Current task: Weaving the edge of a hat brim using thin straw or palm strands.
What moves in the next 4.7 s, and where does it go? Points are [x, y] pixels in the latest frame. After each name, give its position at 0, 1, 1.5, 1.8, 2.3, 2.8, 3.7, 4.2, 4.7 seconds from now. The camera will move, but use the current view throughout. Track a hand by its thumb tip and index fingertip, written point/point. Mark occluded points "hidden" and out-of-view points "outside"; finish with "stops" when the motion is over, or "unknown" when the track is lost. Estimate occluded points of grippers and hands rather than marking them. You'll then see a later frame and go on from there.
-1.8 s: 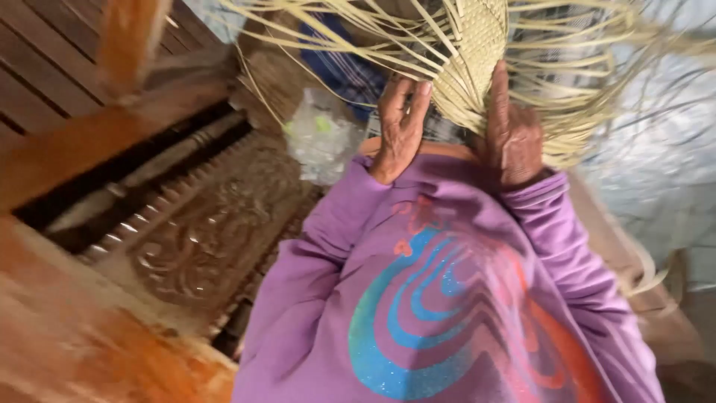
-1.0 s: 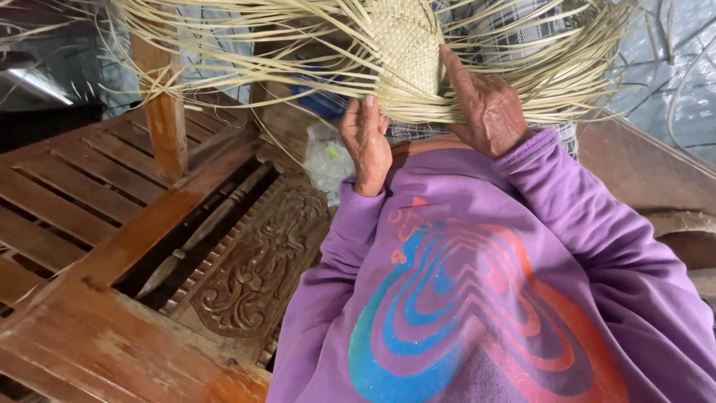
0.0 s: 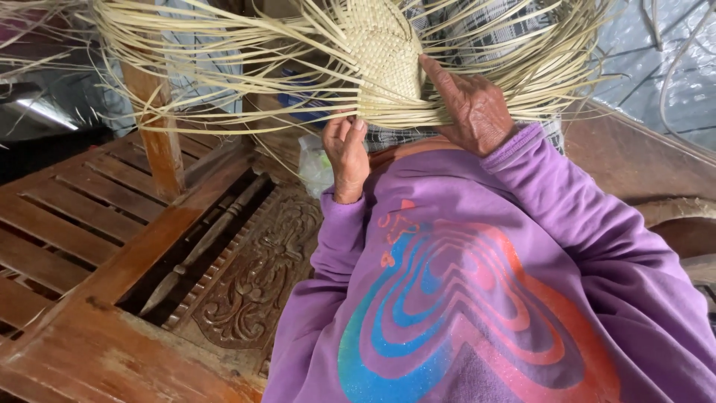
partly woven straw hat with loose strands: [385, 56] [366, 69] [369, 72] [374, 71] [368, 73] [371, 75] [373, 82] [379, 88] [380, 83]
left hand: [360, 125]/[358, 106] [333, 124]/[336, 115] [323, 107]/[339, 84] [329, 104]/[344, 84] [321, 105]/[337, 85] [324, 104]/[338, 84] [329, 106]/[340, 89] [336, 109]/[346, 91] [334, 105]/[344, 96]
right hand: [443, 125]/[426, 56] [410, 85]/[384, 58] [406, 104]/[377, 78] [403, 104]/[373, 79] [412, 51]/[408, 33] [395, 47]/[395, 34] [376, 46]/[346, 22] [381, 56]/[363, 35] [379, 47]/[371, 30]

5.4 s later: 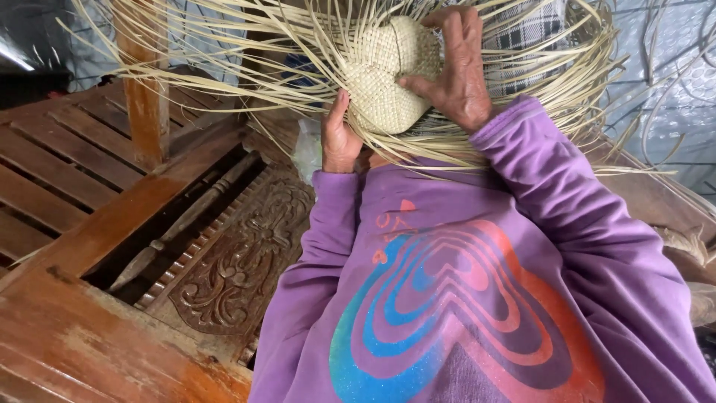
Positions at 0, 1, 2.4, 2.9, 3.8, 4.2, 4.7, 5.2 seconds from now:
left hand: [343, 97]/[350, 82] [326, 91]/[339, 76] [323, 88]/[352, 77] [376, 108]/[333, 82] [322, 87]/[346, 78] [350, 105]/[351, 101] [330, 101]/[350, 94] [329, 98]/[346, 89]
right hand: [389, 80]/[422, 23] [396, 128]/[403, 102] [373, 112]/[380, 118] [360, 119]/[381, 110] [427, 67]/[427, 73] [421, 79]/[432, 57] [425, 52]/[426, 47] [417, 48]/[423, 42]

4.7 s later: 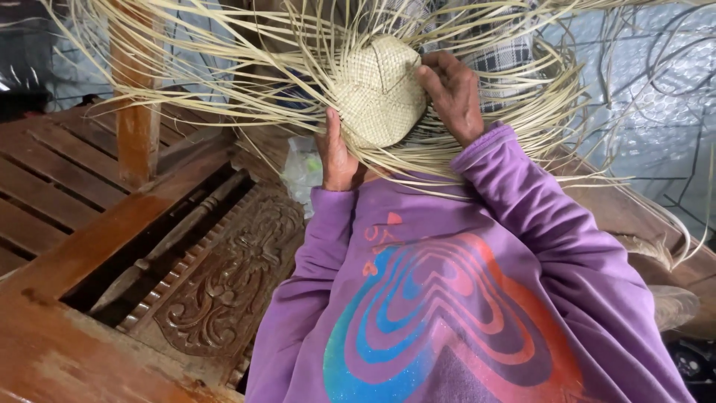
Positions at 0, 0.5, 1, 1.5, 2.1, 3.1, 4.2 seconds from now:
left hand: [328, 115]/[347, 108] [328, 112]/[343, 103] [329, 107]/[345, 98] [332, 107]/[349, 100] [329, 108]/[343, 93] [319, 103]/[337, 89] [318, 107]/[335, 92]
right hand: [419, 70]/[420, 66] [411, 66]/[417, 60] [392, 51]/[392, 36] [390, 65]/[388, 33] [392, 71]/[386, 35] [398, 54]/[390, 31] [411, 73]/[426, 89]

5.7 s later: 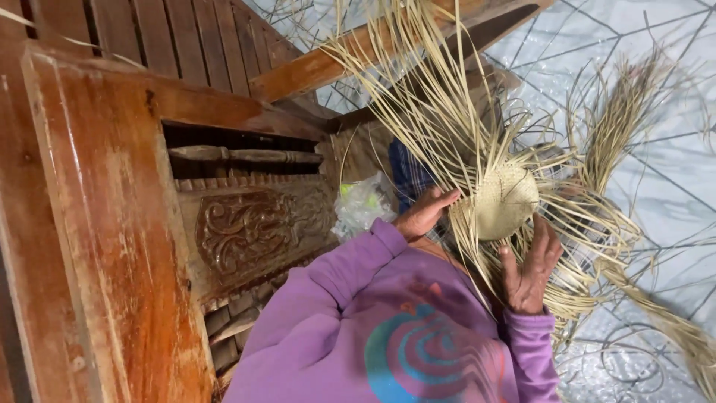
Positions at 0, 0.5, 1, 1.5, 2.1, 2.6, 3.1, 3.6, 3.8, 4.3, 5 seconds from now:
partly woven straw hat with loose strands: [502, 201] [494, 195] [503, 201] [511, 188] [507, 185] [503, 185] [506, 180] [501, 180] [499, 179] [504, 175] [498, 175]
left hand: [459, 191]/[440, 214] [456, 199]/[444, 216] [463, 204]/[464, 215] [484, 202]/[467, 191] [476, 217]/[483, 207] [479, 199]/[479, 200] [450, 191]/[453, 193] [468, 191]/[467, 189] [466, 191]/[457, 194] [466, 198]/[466, 189] [472, 195]/[470, 193]
right hand: [498, 246]/[536, 214] [430, 249]/[475, 208] [439, 246]/[485, 212] [447, 229]/[512, 202] [469, 221]/[532, 194] [458, 235]/[519, 198] [465, 211]/[514, 189] [464, 215]/[510, 191] [464, 215]/[509, 192] [465, 214]/[511, 192] [463, 214]/[495, 188]

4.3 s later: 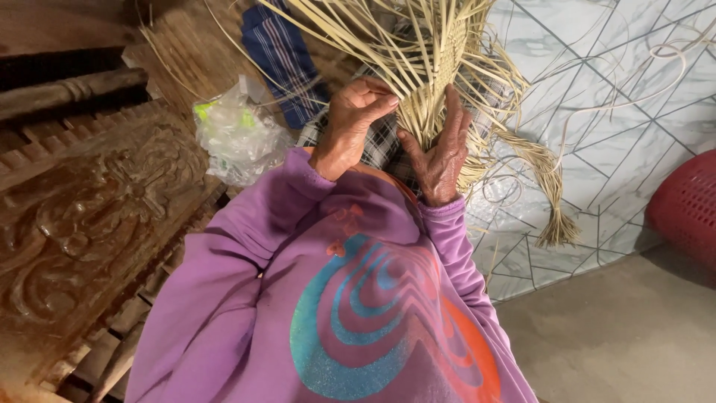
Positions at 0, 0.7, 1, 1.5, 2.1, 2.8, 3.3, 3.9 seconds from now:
left hand: [395, 106]/[392, 92] [401, 100]/[400, 98] [403, 118]/[401, 109] [388, 115]/[388, 121] [397, 110]/[394, 103] [394, 107]/[389, 102] [397, 112]/[396, 101] [397, 95]/[405, 109]
right hand: [394, 128]/[452, 88] [403, 134]/[441, 87] [384, 124]/[386, 113] [441, 108]/[431, 110] [434, 107]/[426, 108] [429, 108]/[424, 107] [402, 123]/[404, 116] [389, 141]/[388, 133]

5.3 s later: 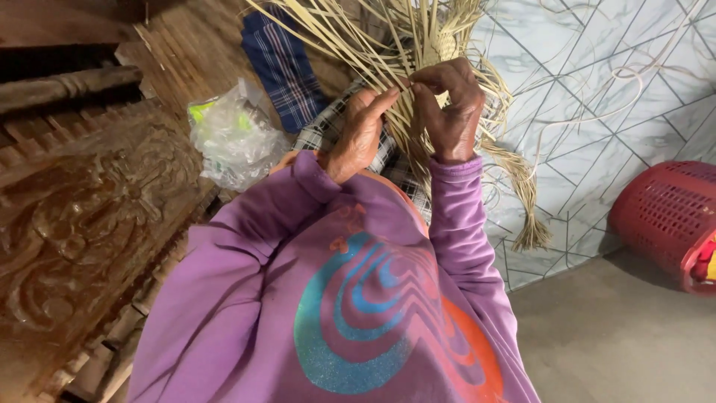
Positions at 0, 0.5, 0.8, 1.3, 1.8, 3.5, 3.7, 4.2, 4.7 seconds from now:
partly woven straw hat with loose strands: [434, 54] [429, 58] [432, 58] [444, 86] [449, 81] [437, 98] [439, 99] [443, 102] [447, 97]
left hand: [391, 98]/[377, 109] [408, 100]/[403, 85] [411, 95]/[407, 78] [428, 101]/[426, 74] [422, 99]/[429, 80] [405, 127]/[401, 99] [411, 124]/[410, 96] [432, 122]/[423, 94] [435, 120]/[430, 93]
right hand: [416, 85]/[414, 81] [414, 88]/[410, 78] [416, 88]/[415, 84] [293, 149]/[287, 137] [423, 130]/[477, 81] unknown

